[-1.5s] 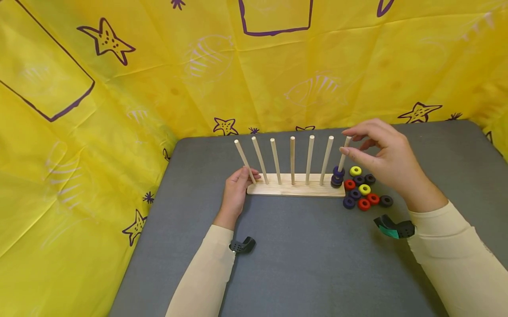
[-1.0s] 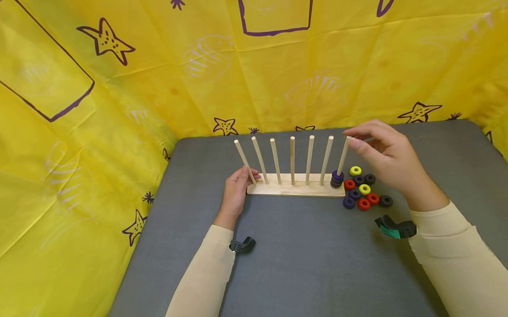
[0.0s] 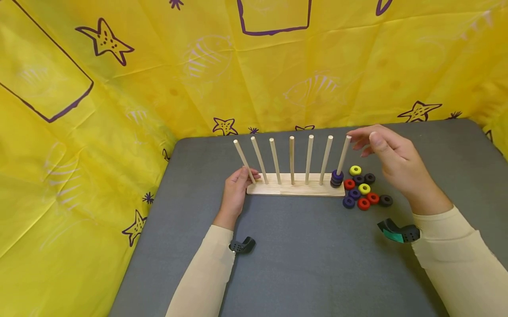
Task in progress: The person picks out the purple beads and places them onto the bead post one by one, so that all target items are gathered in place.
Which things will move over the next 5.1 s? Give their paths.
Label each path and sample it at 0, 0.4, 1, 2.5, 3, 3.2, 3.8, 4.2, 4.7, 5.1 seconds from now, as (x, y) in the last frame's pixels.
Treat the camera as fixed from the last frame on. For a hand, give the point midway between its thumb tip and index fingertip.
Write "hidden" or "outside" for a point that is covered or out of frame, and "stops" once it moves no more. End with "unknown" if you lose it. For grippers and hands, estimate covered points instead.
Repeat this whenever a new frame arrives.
right hand: (360, 135) (359, 137) (363, 138) (380, 153) (377, 162) (376, 166) (369, 174) stops

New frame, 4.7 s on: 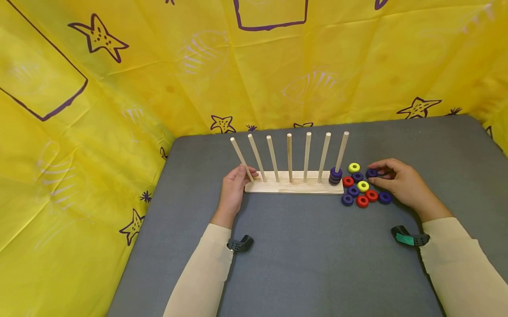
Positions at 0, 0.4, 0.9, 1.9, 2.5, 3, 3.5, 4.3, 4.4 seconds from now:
purple bead: (371, 173) (372, 172) (373, 170) (374, 164) (374, 161) (370, 158) (366, 154) (354, 136) (353, 135)
right hand: (368, 174) (369, 172) (371, 171) (371, 167) (370, 164) (368, 163) (365, 160) (353, 141) (352, 140)

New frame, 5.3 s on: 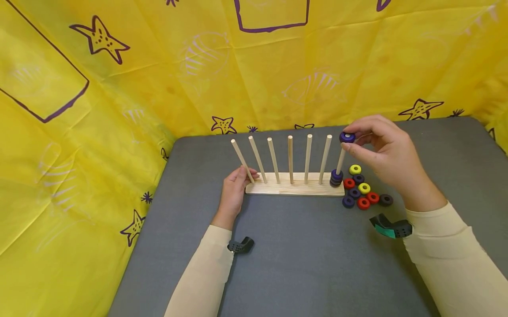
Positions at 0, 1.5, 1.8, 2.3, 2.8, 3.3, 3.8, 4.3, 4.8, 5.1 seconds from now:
purple bead: (347, 137) (338, 169) stops
right hand: (345, 141) (348, 144) (351, 143) (371, 136) (387, 140) (388, 158) (388, 175) (382, 190) (385, 195) (386, 195)

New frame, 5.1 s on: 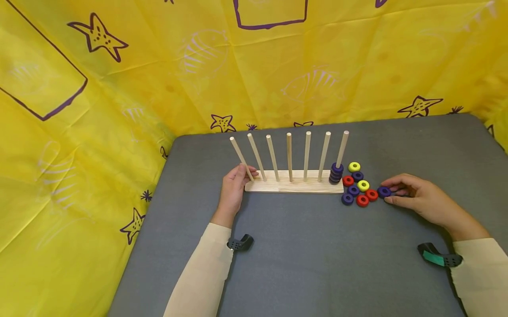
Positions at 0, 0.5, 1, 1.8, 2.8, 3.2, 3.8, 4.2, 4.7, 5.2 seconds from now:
purple bead: (384, 192) (384, 189) (385, 191) (386, 188) (382, 179) (378, 171) (374, 157) (370, 150) (363, 142) (356, 136)
right hand: (385, 192) (386, 191) (386, 192) (385, 189) (380, 183) (376, 176) (371, 163) (367, 157) (362, 149) (355, 141)

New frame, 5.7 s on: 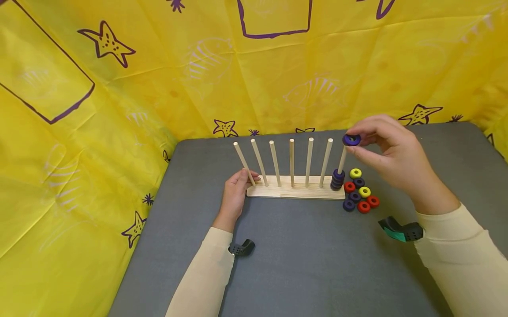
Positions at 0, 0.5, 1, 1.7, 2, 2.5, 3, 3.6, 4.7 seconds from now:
purple bead: (352, 139) (349, 140) (348, 143) (340, 168) stops
right hand: (350, 145) (346, 144) (347, 147) (349, 146) (354, 144) (365, 140) (371, 146) (372, 158) (359, 179)

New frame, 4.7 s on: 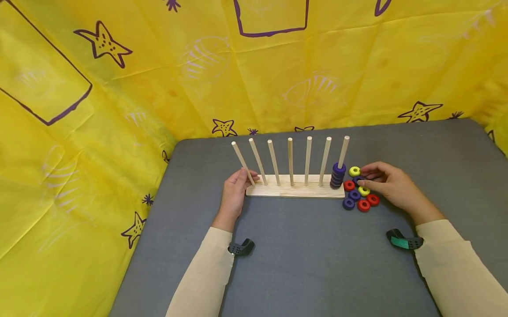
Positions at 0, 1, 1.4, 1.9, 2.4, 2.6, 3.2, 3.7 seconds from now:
purple bead: (359, 180) (365, 176) (367, 176) (369, 172) (370, 169) (370, 168) (367, 165) (366, 163)
right hand: (359, 177) (363, 175) (364, 177) (365, 173) (366, 171) (366, 170) (364, 167) (363, 165)

